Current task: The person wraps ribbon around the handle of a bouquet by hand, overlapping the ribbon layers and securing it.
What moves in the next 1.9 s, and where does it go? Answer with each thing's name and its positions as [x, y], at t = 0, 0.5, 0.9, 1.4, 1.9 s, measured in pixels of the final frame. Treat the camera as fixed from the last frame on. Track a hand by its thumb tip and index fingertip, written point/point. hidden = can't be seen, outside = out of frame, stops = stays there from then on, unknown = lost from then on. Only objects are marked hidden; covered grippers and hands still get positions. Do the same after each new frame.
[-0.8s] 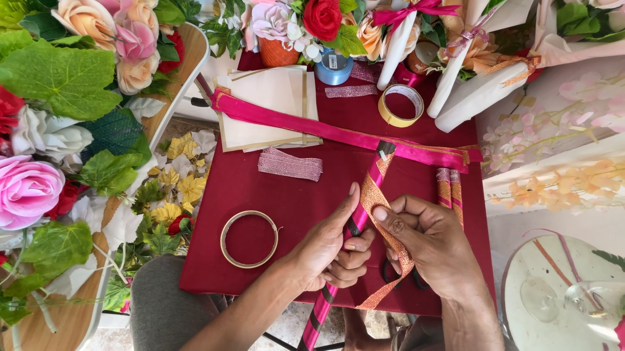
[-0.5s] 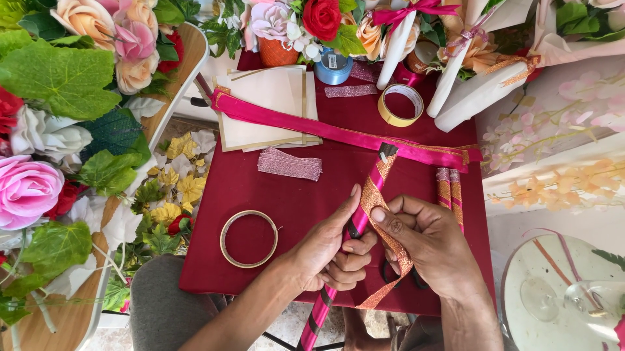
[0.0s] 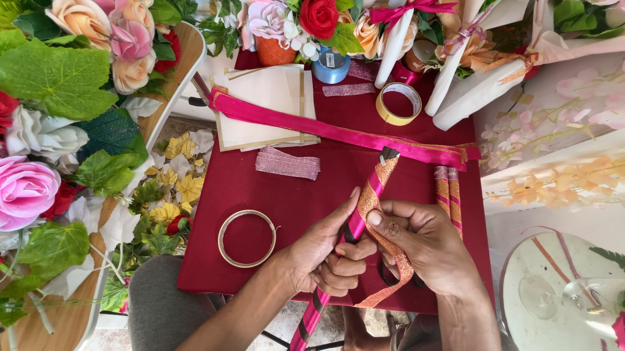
pink and black striped stick: [343, 249] [352, 239] [346, 240] [345, 246] [346, 246]
left hand: [355, 190]/[340, 250] [362, 193]/[356, 250] [356, 187]/[344, 239] [354, 185]/[344, 242] [354, 191]/[341, 247]
right hand: [370, 220]/[361, 225] [379, 208]/[371, 208] [373, 212]/[369, 214] [371, 211]/[373, 224] [371, 218]/[361, 216]

